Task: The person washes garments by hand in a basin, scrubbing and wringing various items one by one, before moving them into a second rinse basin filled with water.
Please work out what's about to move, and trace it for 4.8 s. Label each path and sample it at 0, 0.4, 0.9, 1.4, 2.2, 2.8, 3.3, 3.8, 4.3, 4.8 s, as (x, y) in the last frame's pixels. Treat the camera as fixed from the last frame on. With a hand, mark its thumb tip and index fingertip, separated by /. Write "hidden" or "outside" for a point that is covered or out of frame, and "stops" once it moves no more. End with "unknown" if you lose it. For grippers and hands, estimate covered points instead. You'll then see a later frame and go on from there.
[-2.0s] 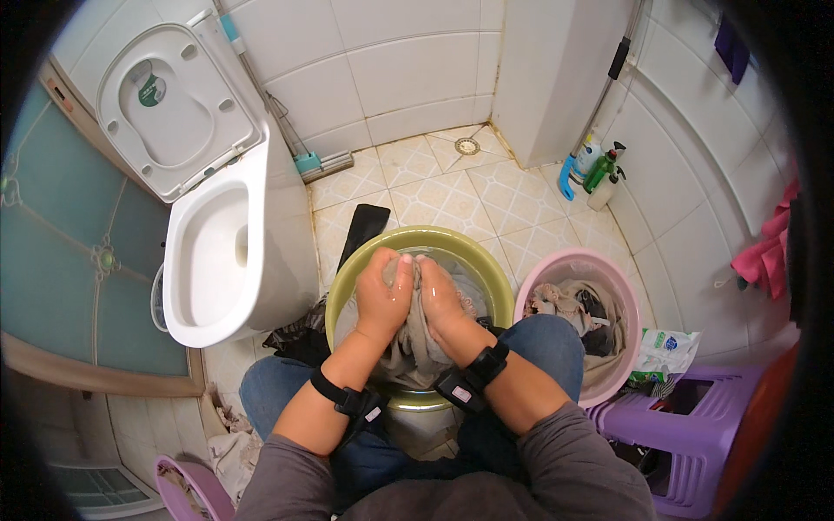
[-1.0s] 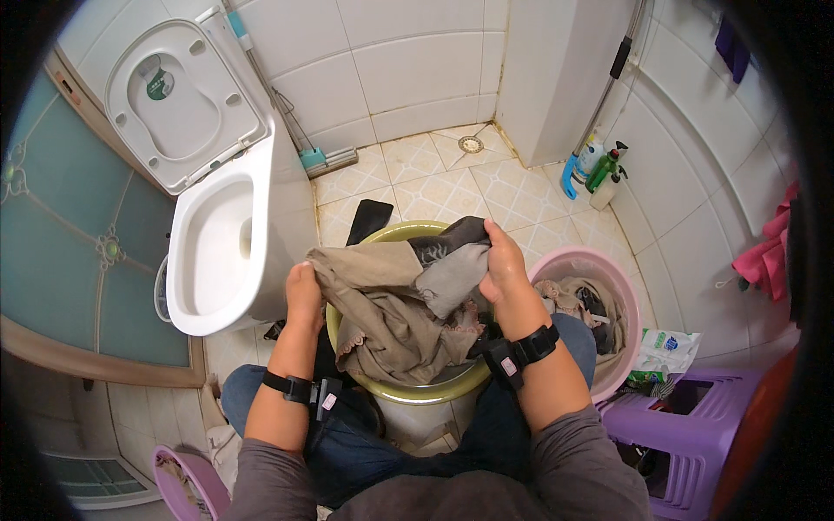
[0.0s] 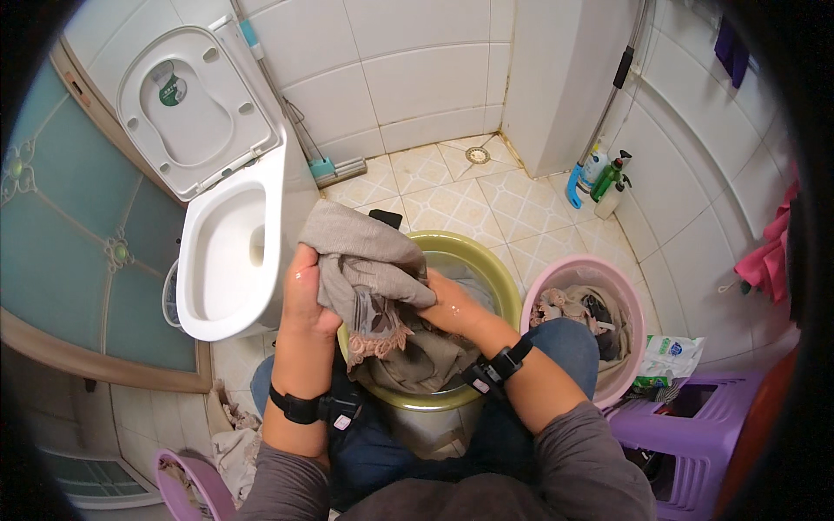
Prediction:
gray printed garment with pink lace trim: (378, 287) (380, 322) (434, 317) (396, 306) (383, 310) (417, 306) (426, 320) (419, 325) (385, 303) (367, 303)
left hand: (312, 230)/(341, 217) (328, 249)/(333, 244) (425, 329)/(417, 292) (322, 269)/(326, 254) (327, 272)/(332, 248) (368, 346)/(374, 342) (422, 331)/(406, 288) (388, 294)/(390, 285) (327, 256)/(345, 243) (293, 248)/(318, 232)
right hand: (409, 308)/(407, 267) (439, 293)/(411, 281) (466, 250)/(449, 246) (451, 247)/(450, 253) (401, 331)/(404, 308) (459, 240)/(451, 226) (433, 280)/(431, 270) (434, 293)/(429, 286) (433, 343)/(434, 342) (406, 337)/(396, 317)

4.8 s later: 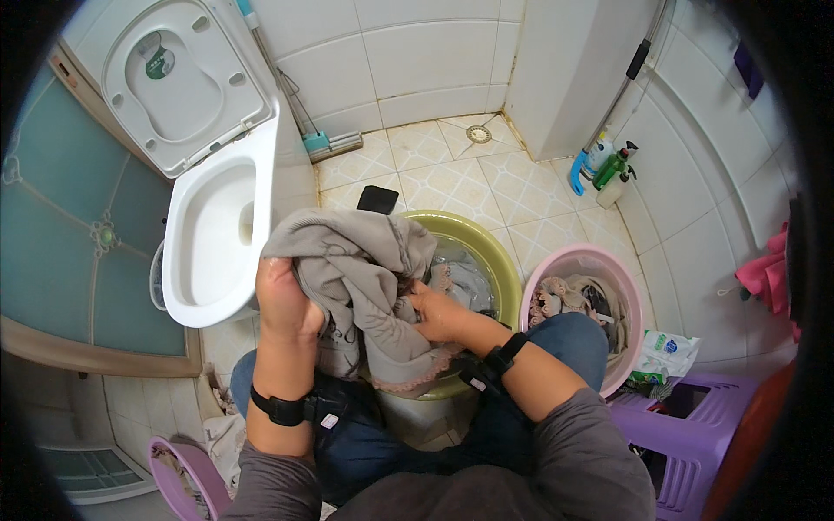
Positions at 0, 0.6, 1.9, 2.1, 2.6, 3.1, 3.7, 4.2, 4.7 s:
gray printed garment with pink lace trim: (365, 289) (418, 289) (425, 296) (424, 296) (425, 299) (433, 297) (422, 303) (415, 312) (423, 307)
left hand: (285, 230)/(314, 212) (299, 235)/(316, 221) (423, 298)/(415, 277) (424, 294)/(416, 274) (425, 288)/(415, 279) (414, 280)/(403, 268) (462, 322)/(456, 314) (379, 283)/(367, 275) (424, 308)/(412, 281)
right hand: (404, 324)/(394, 302) (516, 266)/(511, 258) (429, 310)/(439, 279) (429, 306)/(440, 277) (433, 299)/(443, 273) (457, 294)/(454, 290) (451, 296)/(448, 297) (445, 281)/(451, 279) (429, 311)/(440, 284)

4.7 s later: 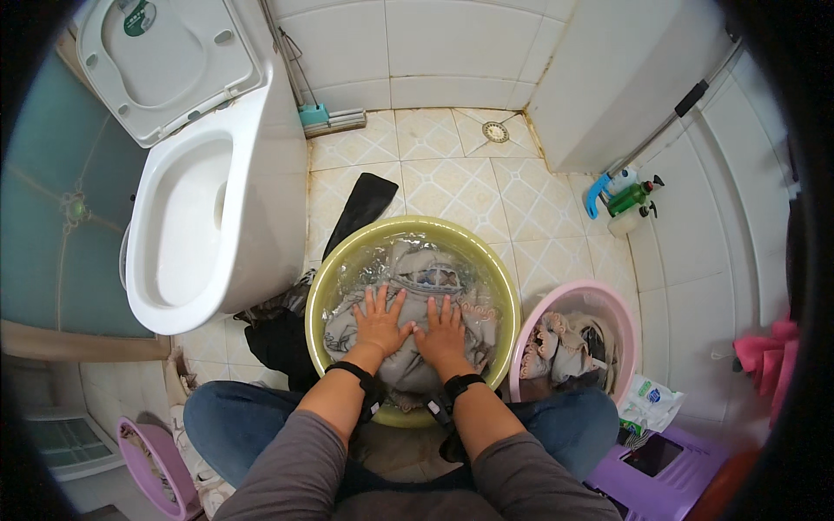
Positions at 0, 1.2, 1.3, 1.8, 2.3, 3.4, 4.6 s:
gray printed garment with pink lace trim: (410, 323) (408, 326) (411, 335) (406, 348) (408, 356) (434, 353) (435, 346)
left hand: (412, 324)/(402, 293) (387, 335)/(383, 328) (385, 344)/(382, 338) (348, 268)/(353, 280) (346, 263)/(352, 276) (397, 301)/(387, 261) (459, 310)/(451, 275)
right hand: (417, 328)/(433, 300) (407, 348)/(433, 321) (402, 354)/(425, 331) (447, 321)/(463, 307) (466, 348)/(475, 339) (538, 297)/(500, 270) (492, 247)/(466, 249)

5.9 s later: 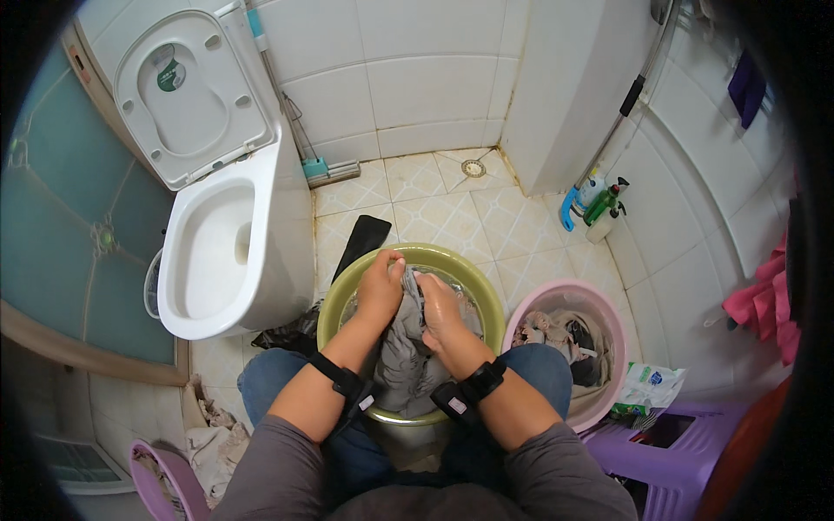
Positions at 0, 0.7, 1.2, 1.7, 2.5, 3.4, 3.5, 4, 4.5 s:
gray printed garment with pink lace trim: (407, 339) (410, 342) (434, 331) (411, 311) (420, 298) (425, 299) (426, 301) (417, 309) (415, 311)
left hand: (400, 261)/(396, 256) (401, 316)/(399, 280) (385, 319)/(389, 314) (361, 244)/(374, 240) (397, 299)/(373, 240) (454, 297)/(429, 267) (455, 291)/(433, 266) (409, 262)/(401, 252) (445, 296)/(439, 283)
right hand: (421, 274)/(412, 276) (419, 310)/(420, 299) (490, 269)/(484, 256) (447, 313)/(463, 249) (473, 252)/(447, 249) (464, 235)/(420, 247) (459, 238)/(422, 252) (447, 247)/(426, 251) (441, 246)/(418, 256)

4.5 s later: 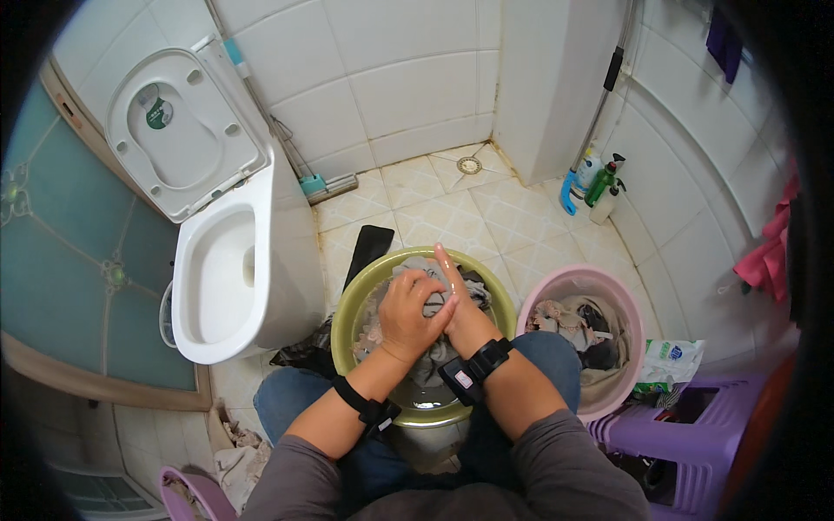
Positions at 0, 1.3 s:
gray printed garment with pink lace trim: (420, 313) (429, 342)
left hand: (447, 295)/(439, 283) (404, 359)/(393, 332)
right hand: (439, 246)/(419, 259) (423, 361)/(426, 325)

